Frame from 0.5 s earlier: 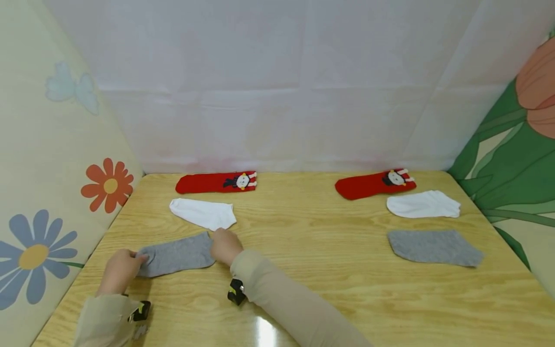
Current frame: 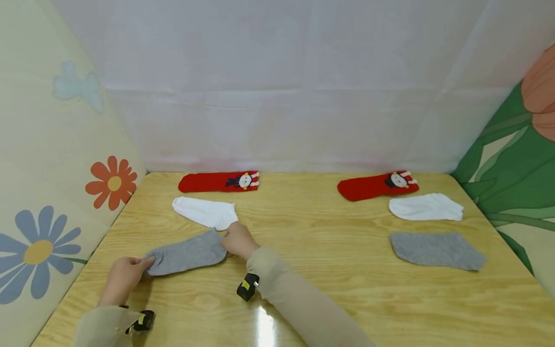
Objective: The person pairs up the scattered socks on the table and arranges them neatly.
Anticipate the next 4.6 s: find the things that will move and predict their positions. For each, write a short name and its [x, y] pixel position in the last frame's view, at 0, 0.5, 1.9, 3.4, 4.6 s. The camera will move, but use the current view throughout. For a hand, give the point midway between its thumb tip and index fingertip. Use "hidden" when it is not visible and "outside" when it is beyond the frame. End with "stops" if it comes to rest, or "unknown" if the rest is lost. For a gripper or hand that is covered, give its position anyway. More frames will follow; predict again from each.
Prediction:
gray ankle sock: [186, 254] [193, 252] [218, 251] [248, 248] [269, 246]
left hand: [147, 269] [155, 267] [181, 262] [208, 256] [230, 254]
right hand: [227, 246] [233, 248] [256, 246] [286, 246] [308, 245]

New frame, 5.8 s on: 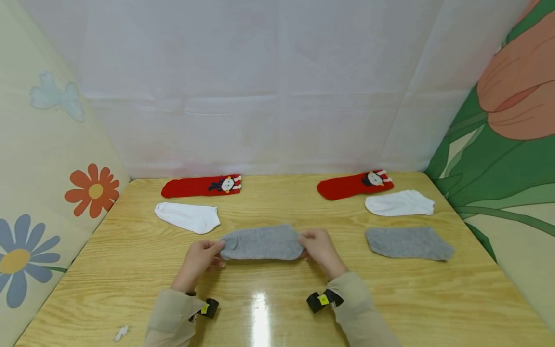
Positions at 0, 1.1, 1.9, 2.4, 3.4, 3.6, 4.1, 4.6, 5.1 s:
gray ankle sock: [262, 243] [270, 241] [277, 234] [277, 226] [280, 215] [281, 214] [281, 211] [282, 207] [283, 206]
left hand: [225, 249] [234, 244] [240, 235] [241, 228] [247, 214] [248, 211] [249, 207] stops
right hand: [301, 240] [309, 239] [314, 231] [313, 223] [315, 215] [316, 213] [316, 210] [316, 204] [315, 202]

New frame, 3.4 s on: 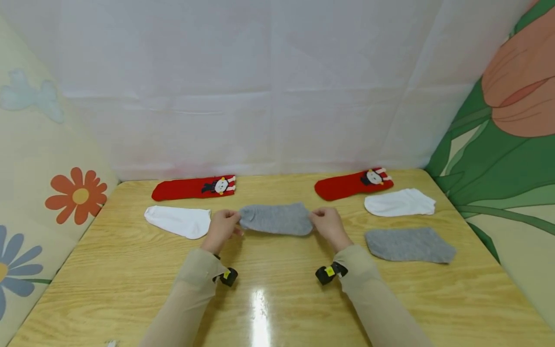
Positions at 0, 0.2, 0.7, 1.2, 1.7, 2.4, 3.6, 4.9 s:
left hand: [242, 217] [242, 215] [244, 210] [245, 208] [247, 207] [242, 215] [247, 231] [269, 241]
right hand: [312, 217] [313, 215] [314, 212] [314, 206] [313, 203] [318, 205] [337, 215] [358, 224]

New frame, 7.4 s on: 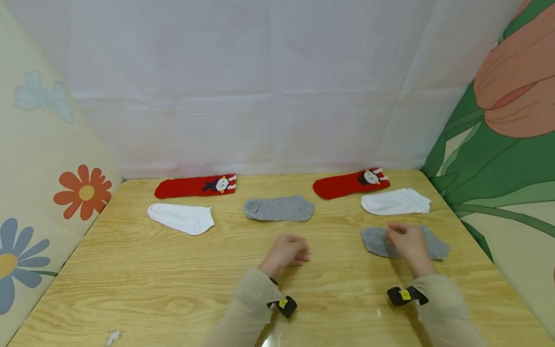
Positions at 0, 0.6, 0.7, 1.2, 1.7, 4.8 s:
gray ankle sock: [397, 244] [397, 244] [397, 244] [397, 244] [397, 244] [411, 239]
left hand: [309, 245] [318, 247] [320, 247] [328, 248] [333, 245] [381, 242]
right hand: [393, 229] [403, 231] [406, 231] [416, 231] [423, 234] unknown

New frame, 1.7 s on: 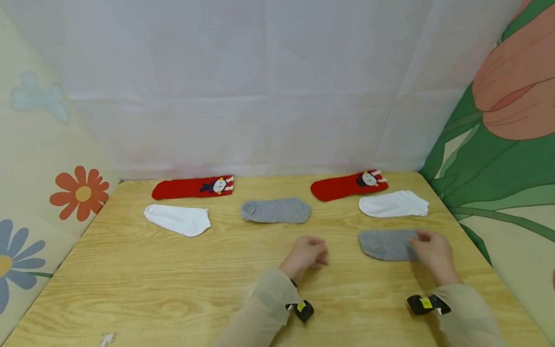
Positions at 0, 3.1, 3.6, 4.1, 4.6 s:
left hand: [330, 248] [378, 245] [379, 244] [370, 244] [361, 244]

